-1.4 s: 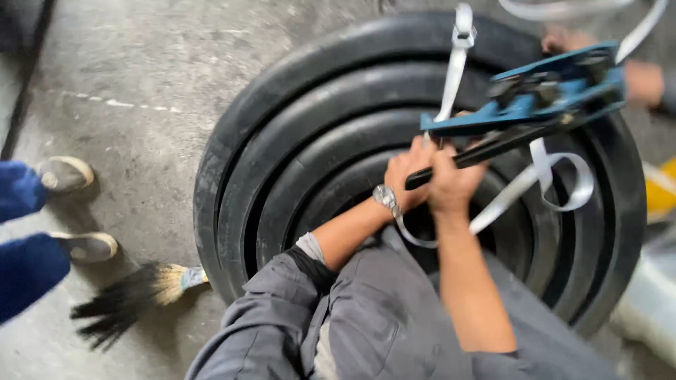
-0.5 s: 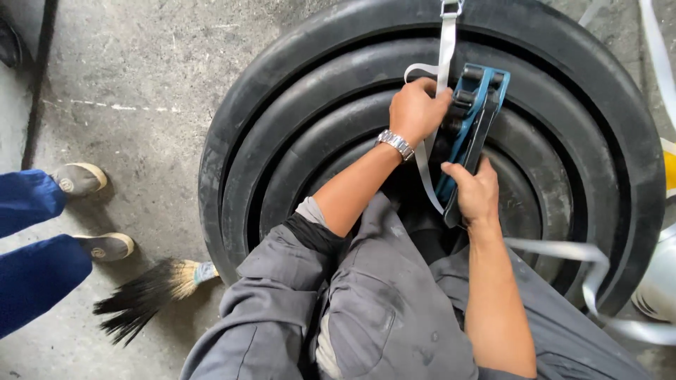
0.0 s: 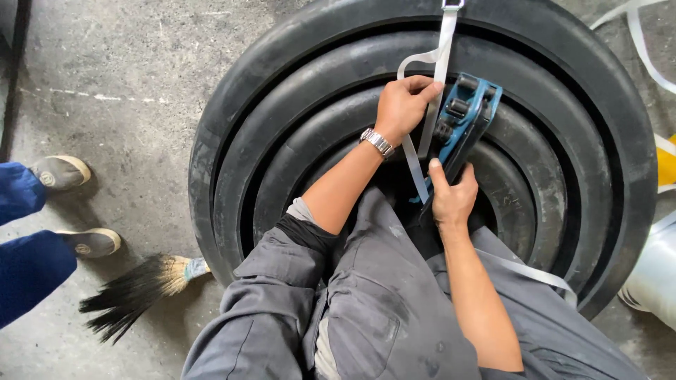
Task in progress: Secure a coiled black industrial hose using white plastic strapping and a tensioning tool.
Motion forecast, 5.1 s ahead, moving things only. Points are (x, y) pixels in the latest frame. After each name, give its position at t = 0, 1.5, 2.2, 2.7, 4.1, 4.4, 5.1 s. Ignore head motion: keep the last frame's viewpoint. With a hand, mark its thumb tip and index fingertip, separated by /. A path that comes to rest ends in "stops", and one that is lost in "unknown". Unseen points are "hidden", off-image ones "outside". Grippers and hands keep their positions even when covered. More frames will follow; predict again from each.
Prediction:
blue strap tensioning tool: (456, 137) (440, 150) (440, 140) (435, 163) (434, 160) (436, 160) (433, 166)
white plastic strap with buckle: (435, 90) (413, 115) (414, 126) (417, 105) (421, 110) stops
left hand: (439, 85)/(436, 86) (400, 138)/(401, 119) (403, 123)/(403, 129) (409, 112)/(408, 90) (416, 117)/(417, 94) (416, 124)/(417, 93) (432, 155)/(423, 112)
right hand: (432, 161)/(443, 164) (431, 168)/(457, 161) (401, 165)/(401, 176) (427, 211)/(454, 184) (454, 209)/(468, 188) (429, 237)/(450, 211) (430, 245)/(446, 216)

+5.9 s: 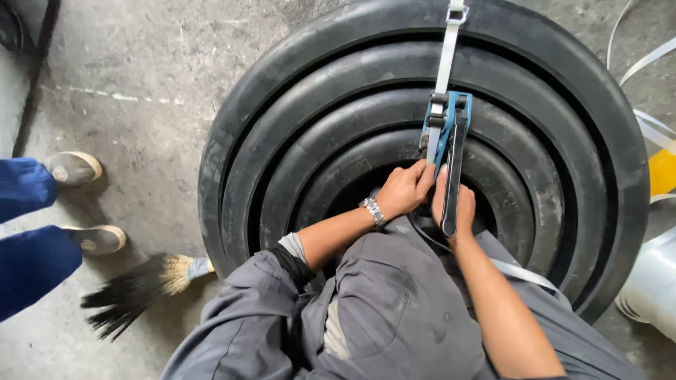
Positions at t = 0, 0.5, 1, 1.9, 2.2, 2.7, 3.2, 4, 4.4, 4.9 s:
blue strap tensioning tool: (448, 146) (455, 145) (457, 134) (456, 134) (456, 131) (454, 129) (453, 123) (448, 120) stops
white plastic strap with buckle: (435, 127) (444, 126) (448, 106) (446, 110) (443, 107) (441, 105) (439, 86) stops
left hand: (433, 170)/(430, 176) (434, 170)/(430, 182) (441, 170)/(436, 176) (448, 177)/(443, 178) (448, 173)/(444, 178) (450, 175)/(447, 180) (449, 181)/(448, 183) (451, 177)/(448, 178) stops
right hand: (445, 171)/(442, 185) (485, 129)/(489, 146) (468, 156)/(473, 155) (506, 85)/(508, 101) (488, 115)/(491, 126) (492, 95)/(499, 108) (472, 127)/(480, 133) (469, 119)/(476, 125) (470, 124)/(478, 133) (477, 110)/(484, 116)

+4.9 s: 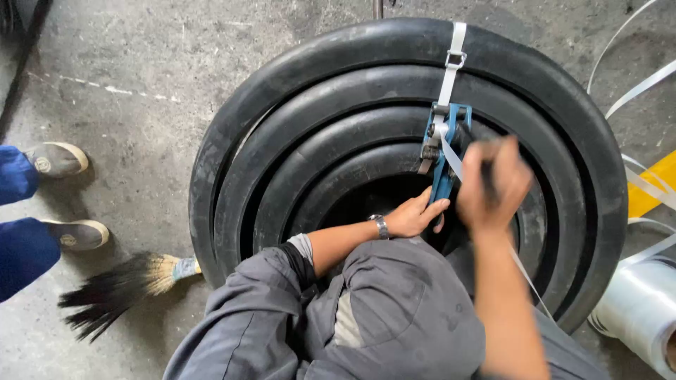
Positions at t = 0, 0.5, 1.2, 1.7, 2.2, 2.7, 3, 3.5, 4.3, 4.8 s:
left hand: (446, 204)/(443, 203) (450, 203)/(448, 202) (450, 203)/(448, 202) (449, 199)/(445, 198) (452, 206)/(449, 207) (447, 196)/(445, 196) (441, 201)/(446, 185) (448, 204)/(450, 198) (419, 119)/(415, 117) (417, 82)/(410, 83)
right hand: (477, 148)/(483, 154) (497, 113)/(502, 126) (475, 155)/(481, 162) (474, 152)/(479, 160) (484, 146)/(493, 154) (472, 147)/(477, 155) (458, 177)/(464, 176) (465, 170)/(472, 167) (430, 190)/(426, 194) (425, 188)/(429, 194)

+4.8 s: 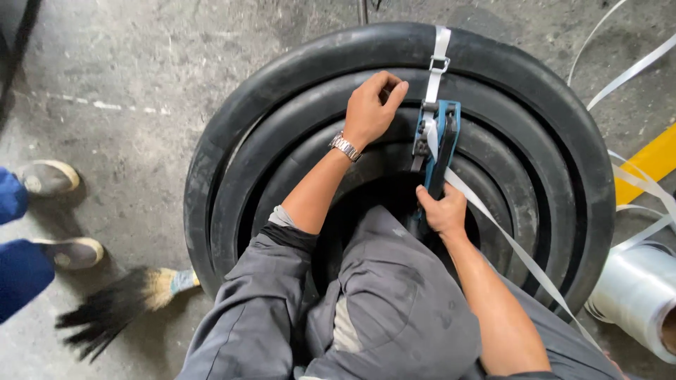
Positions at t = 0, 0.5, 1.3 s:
blue strap tensioning tool: (438, 150) (437, 153) (511, 209)
left hand: (403, 86)/(396, 87) (346, 108)/(341, 110) (486, 190)/(504, 166)
right hand: (419, 188)/(424, 194) (413, 189)/(420, 189) (534, 234)/(521, 235)

